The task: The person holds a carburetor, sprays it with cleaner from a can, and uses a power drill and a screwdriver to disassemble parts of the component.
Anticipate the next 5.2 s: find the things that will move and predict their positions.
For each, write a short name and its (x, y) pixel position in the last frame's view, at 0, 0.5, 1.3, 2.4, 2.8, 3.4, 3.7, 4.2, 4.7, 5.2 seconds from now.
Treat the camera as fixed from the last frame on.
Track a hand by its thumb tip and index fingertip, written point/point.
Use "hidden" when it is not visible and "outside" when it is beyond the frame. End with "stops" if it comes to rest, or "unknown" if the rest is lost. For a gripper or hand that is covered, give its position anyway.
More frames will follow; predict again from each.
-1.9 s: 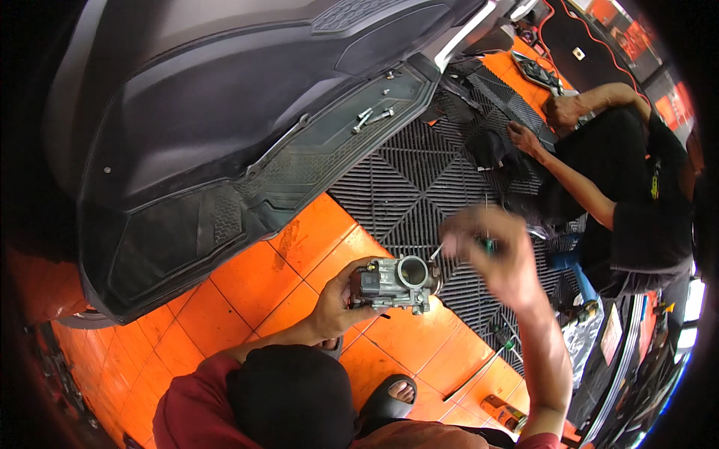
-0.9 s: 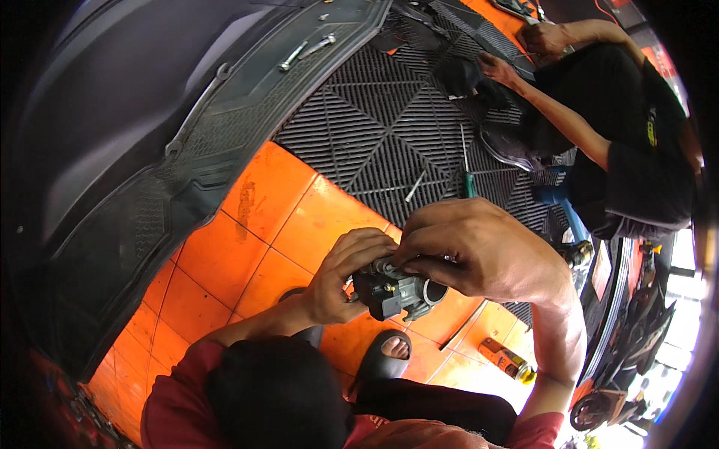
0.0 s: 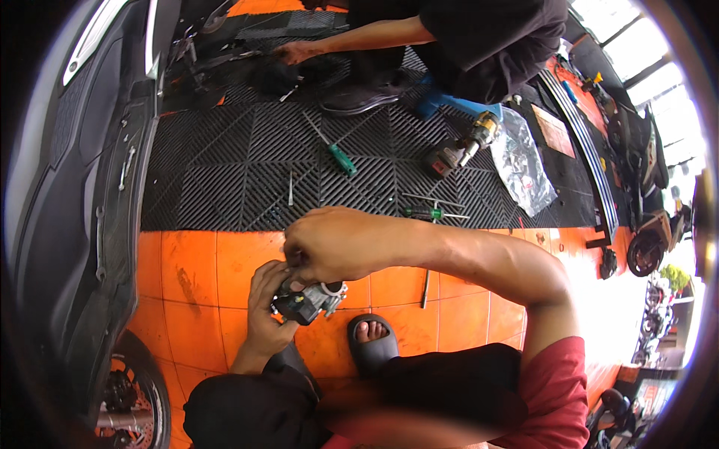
metal carburetor (throttle body): (308, 299) (316, 295) (303, 295) (231, 334) (256, 347) (281, 351) (283, 347) (295, 342) (291, 347) (295, 351)
yellow and black cordless drill: (466, 146) (466, 146) (466, 146) (476, 154) (467, 195) (418, 305) (416, 283) (403, 281) (401, 281) hidden
small silver screw: (277, 276) (307, 279) hidden hidden hidden hidden hidden hidden hidden hidden
left hand: (301, 309)/(290, 271) (308, 309)/(301, 268) (299, 299)/(286, 264) (195, 351)/(230, 301) (232, 367)/(253, 316) (262, 364)/(277, 320) (271, 370)/(287, 320) (287, 368)/(297, 322) (284, 372)/(294, 326) (279, 372)/(296, 330)
right hand: (298, 284)/(302, 262) (313, 282)/(322, 266) (288, 276)/(301, 260) (460, 160)/(467, 147) (453, 209)/(450, 189) (419, 345)/(394, 306) (422, 330)/(400, 287) (403, 320)/(388, 298) (405, 321)/(384, 293) unknown

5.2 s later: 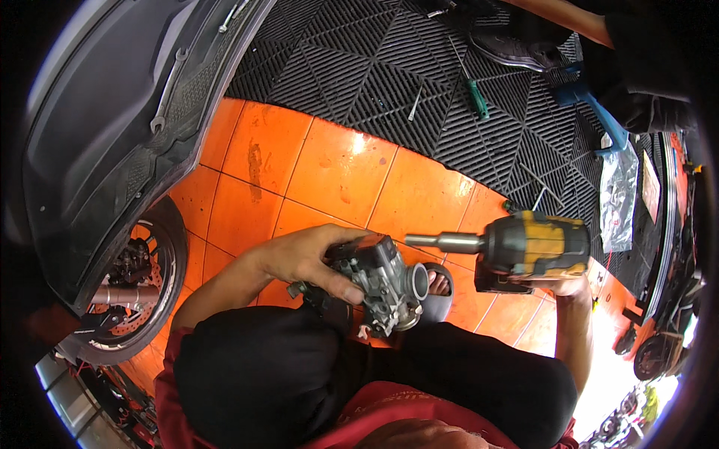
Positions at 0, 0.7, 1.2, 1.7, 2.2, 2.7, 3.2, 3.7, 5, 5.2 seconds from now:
metal carburetor (throttle body): (380, 283) (378, 265) (376, 259) (380, 263) (379, 274) (379, 282) (379, 292) (379, 290) (379, 304) (380, 310)
yellow and black cordless drill: hidden hidden hidden (525, 283) (513, 284) (502, 286) (500, 297) (501, 302) (504, 310) (500, 311)
left hand: (355, 303)/(385, 259) (363, 287)/(386, 241) (370, 287)/(379, 246) (373, 293)/(383, 249) (375, 303)/(384, 257) (375, 303)/(382, 268) (372, 304)/(381, 273) (375, 309)/(385, 277) (356, 325)/(395, 272) (358, 332)/(392, 282)

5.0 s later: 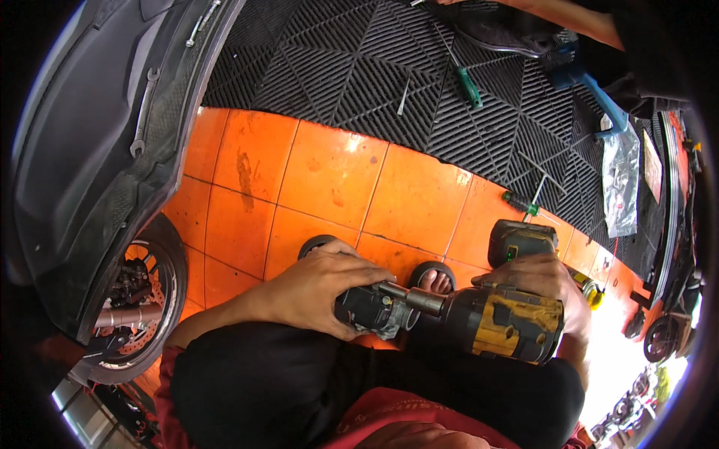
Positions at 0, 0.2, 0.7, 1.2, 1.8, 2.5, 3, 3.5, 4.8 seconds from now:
metal carburetor (throttle body): (376, 310) (378, 315) (385, 312) (350, 264) (311, 180) (342, 178) (319, 179) stops
yellow and black cordless drill: (506, 317) (502, 317) (501, 303) (535, 237) (554, 165) (556, 157) stops
left hand: (353, 333)/(391, 278) (356, 340)/(389, 287) (361, 336)/(392, 287) (341, 297)/(352, 243) (296, 159)/(317, 160) (339, 161)/(330, 158) unknown
right hand: (502, 325)/(490, 288) (498, 325)/(488, 288) (497, 314)/(483, 278) (524, 260)/(521, 208) (537, 164)/(539, 156) (606, 348)/(658, 207) (573, 411)/(643, 308) unknown

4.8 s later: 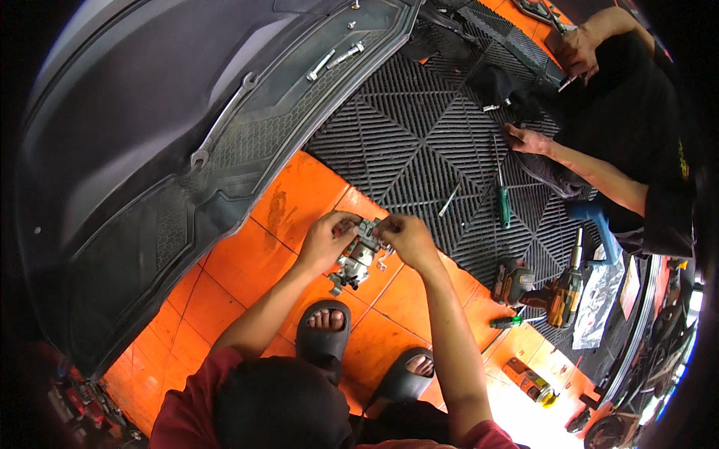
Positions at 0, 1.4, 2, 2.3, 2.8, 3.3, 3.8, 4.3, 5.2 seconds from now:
black plastic injector fitting: hidden hidden hidden hidden hidden hidden (511, 133) (444, 174) (375, 225)
left hand: (355, 230)/(355, 220) (363, 246)/(369, 231) (362, 266)/(370, 234) (367, 281)/(368, 234) (368, 281)/(364, 232) (368, 284)/(378, 235) (369, 284)/(380, 233) (368, 236)/(362, 201) (364, 224)/(364, 221)
right hand: (379, 230)/(381, 226) (380, 254)/(383, 233) (383, 250)/(384, 226) (458, 188)/(452, 176) (520, 149)/(505, 143) (508, 125)/(516, 118) (509, 134)/(515, 130) (468, 169)/(464, 154) (384, 229)/(385, 210)

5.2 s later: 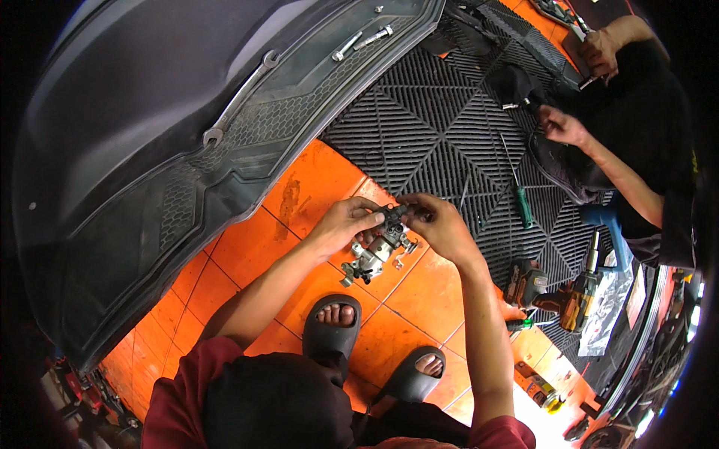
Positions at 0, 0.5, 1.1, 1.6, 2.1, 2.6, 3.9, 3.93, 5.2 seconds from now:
metal carburetor (throttle body): (375, 249) (374, 251) (373, 254) (372, 253) (385, 248) (395, 242) (388, 257) (388, 258) (391, 253)
black plastic injector fitting: (392, 218) (390, 221) (385, 224) (386, 223) (389, 229) stops
left hand: (382, 216)/(381, 214) (387, 235)/(381, 239) (387, 237)/(373, 244) (386, 235)/(373, 241) (389, 246)/(379, 212) (397, 259)/(399, 222) (385, 288)/(377, 236) (385, 288)/(377, 236) (388, 285)/(394, 240)
right hand: (403, 223)/(403, 203) (398, 206)/(395, 194) (382, 206)/(380, 197) (383, 207)/(383, 199) (388, 213)/(388, 200) (409, 214)/(416, 190) (422, 231)/(422, 230) (420, 233)/(420, 232) (406, 229)/(407, 223)

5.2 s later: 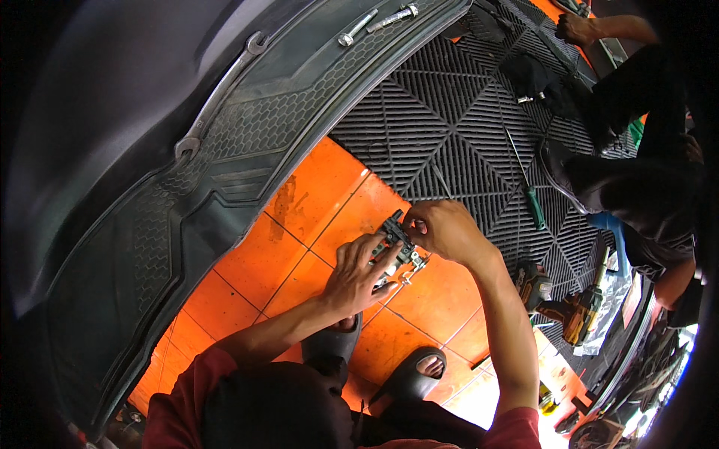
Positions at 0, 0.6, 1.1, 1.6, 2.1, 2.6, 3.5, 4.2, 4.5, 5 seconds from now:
small silver bolt: hidden hidden hidden hidden hidden hidden (400, 2) (391, 220) (364, 227) (376, 233)
right hand: (412, 231)/(413, 224) (413, 231)/(420, 228) (412, 235)/(417, 227) (410, 231)/(421, 230) (408, 231)/(420, 229) (409, 231)/(419, 226) (437, 3)/outside (401, 225)/(395, 226) (459, 229)/(463, 226) (510, 331)/(511, 324)

